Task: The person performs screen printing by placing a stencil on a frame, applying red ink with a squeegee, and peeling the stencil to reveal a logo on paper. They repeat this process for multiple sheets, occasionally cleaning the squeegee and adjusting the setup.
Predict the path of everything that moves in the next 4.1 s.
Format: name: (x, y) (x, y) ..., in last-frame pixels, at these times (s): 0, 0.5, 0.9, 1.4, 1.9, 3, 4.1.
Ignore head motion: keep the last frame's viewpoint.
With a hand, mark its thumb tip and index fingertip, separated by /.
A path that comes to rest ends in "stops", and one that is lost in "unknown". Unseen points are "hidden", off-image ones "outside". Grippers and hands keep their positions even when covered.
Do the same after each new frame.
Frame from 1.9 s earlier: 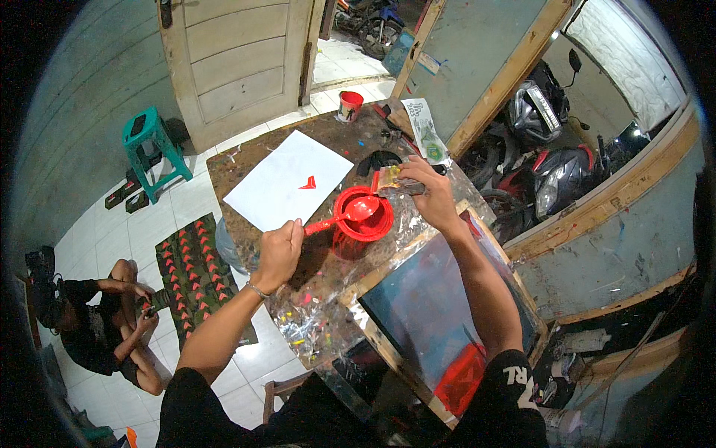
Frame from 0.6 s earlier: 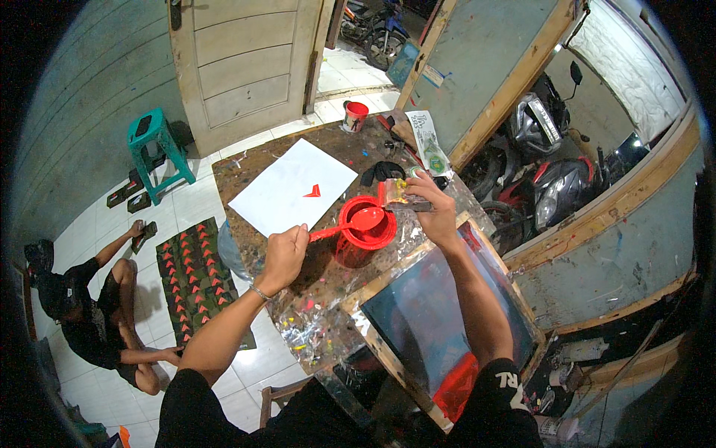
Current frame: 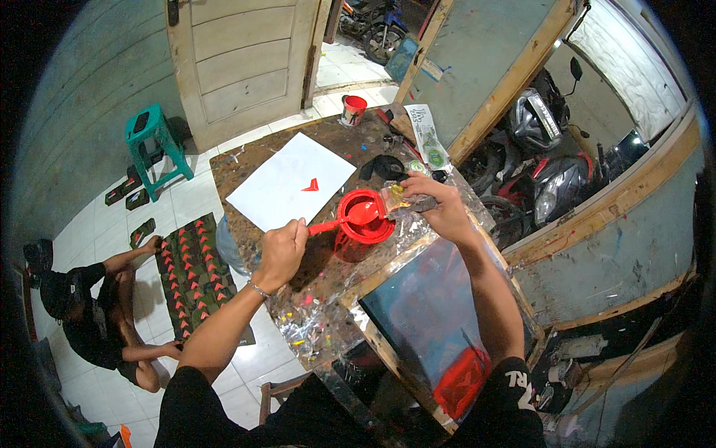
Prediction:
small squeegee with red edge: (403, 202) (402, 185) (438, 184) (500, 221) (538, 290) hidden hidden
left hand: (304, 222)/(296, 236) (306, 221)/(297, 237) (339, 194)/(323, 198) (362, 190)/(328, 187) (327, 235)/(308, 198) (442, 303)/(453, 287) (459, 379)/(460, 376)
right hand: (418, 208)/(405, 192) (419, 197)/(410, 178) (443, 200)/(444, 181) (508, 236)/(498, 221) (545, 313)/(537, 296) (532, 447)/outside (498, 377)/(499, 376)

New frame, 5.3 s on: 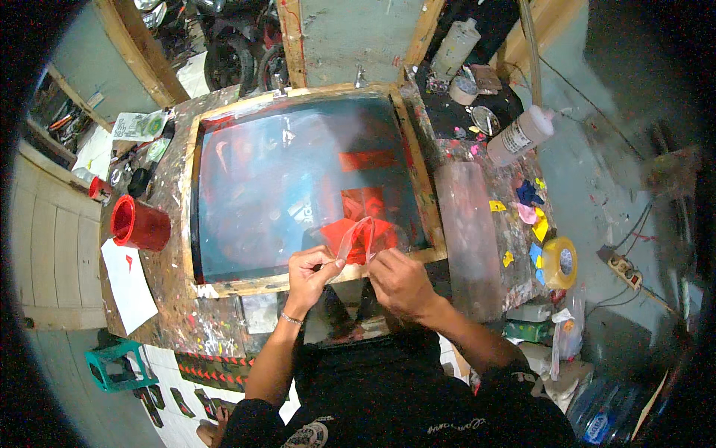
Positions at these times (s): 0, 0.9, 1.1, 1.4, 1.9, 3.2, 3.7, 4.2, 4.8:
clear plastic film with red ink: (358, 239) (351, 231) (365, 225) (380, 227) (408, 212) (428, 196) (524, 88) (459, 30) (358, 77)
left hand: (341, 261)/(334, 271) (321, 285)/(290, 238) (317, 291)/(288, 252) (316, 288)/(288, 257) (317, 286)/(286, 248) (318, 283)/(290, 248) (257, 330)/(243, 325) (262, 308)/(272, 309) (309, 332)/(312, 333)
right hand: (371, 275)/(375, 271) (369, 248)/(375, 251) (390, 244)/(396, 250) (415, 243)/(420, 252) (438, 212)/(439, 219) (477, 156)/(481, 161) (598, 89)/(585, 71) (586, 6)/(567, 3) (555, 8)/(543, 17)

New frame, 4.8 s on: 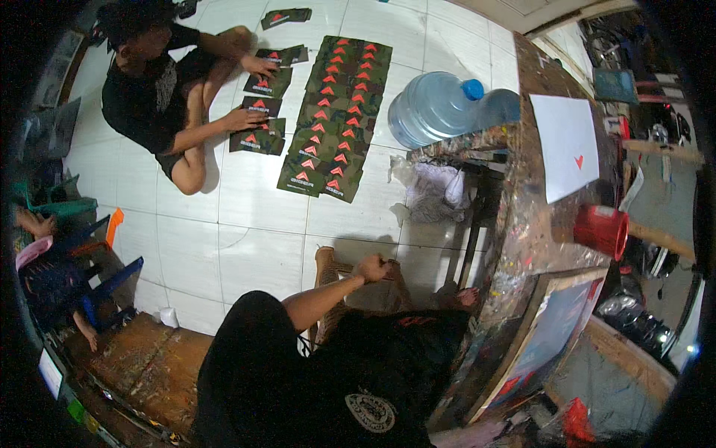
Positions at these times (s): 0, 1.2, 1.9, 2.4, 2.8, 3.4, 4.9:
clear plastic film with red ink: (575, 423) (569, 432) (594, 411) (606, 334) (413, 211) (503, 211) hidden
left hand: (383, 260)/(376, 257) (357, 282)/(353, 279) (413, 234)/(408, 231) (349, 271)/(353, 267) (307, 225)/(306, 219) (329, 240)/(325, 229) (312, 202)/(306, 206)
right hand: outside outside outside/(595, 442) (607, 378)/(611, 362) (428, 226)/(428, 232) (498, 218)/(493, 219) (522, 210)/(519, 212)

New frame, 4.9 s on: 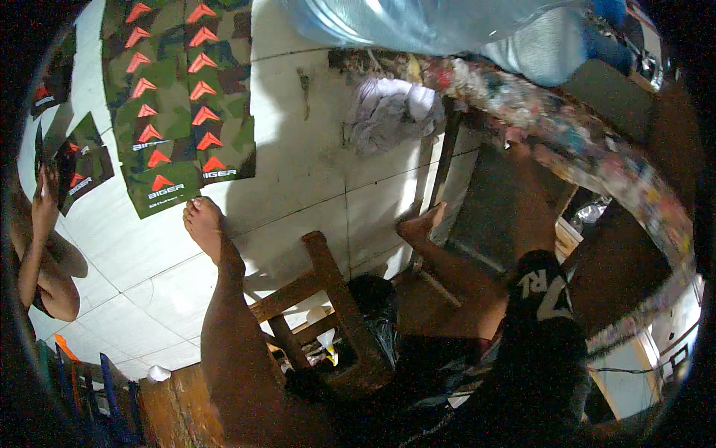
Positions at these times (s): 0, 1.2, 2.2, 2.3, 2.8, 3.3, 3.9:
left hand: (202, 199)/(198, 202) (428, 383)/(413, 384) (372, 313)/(360, 304) (370, 316)/(359, 308) (388, 354)/(379, 344) (545, 333)/(566, 319) (527, 331)/(553, 307)
right hand: (522, 136)/(517, 138) (468, 391)/(479, 383) (450, 385)/(455, 381) (448, 382)/(455, 379) (469, 387)/(474, 386) (577, 302)/(570, 295) (582, 255)/(570, 255)

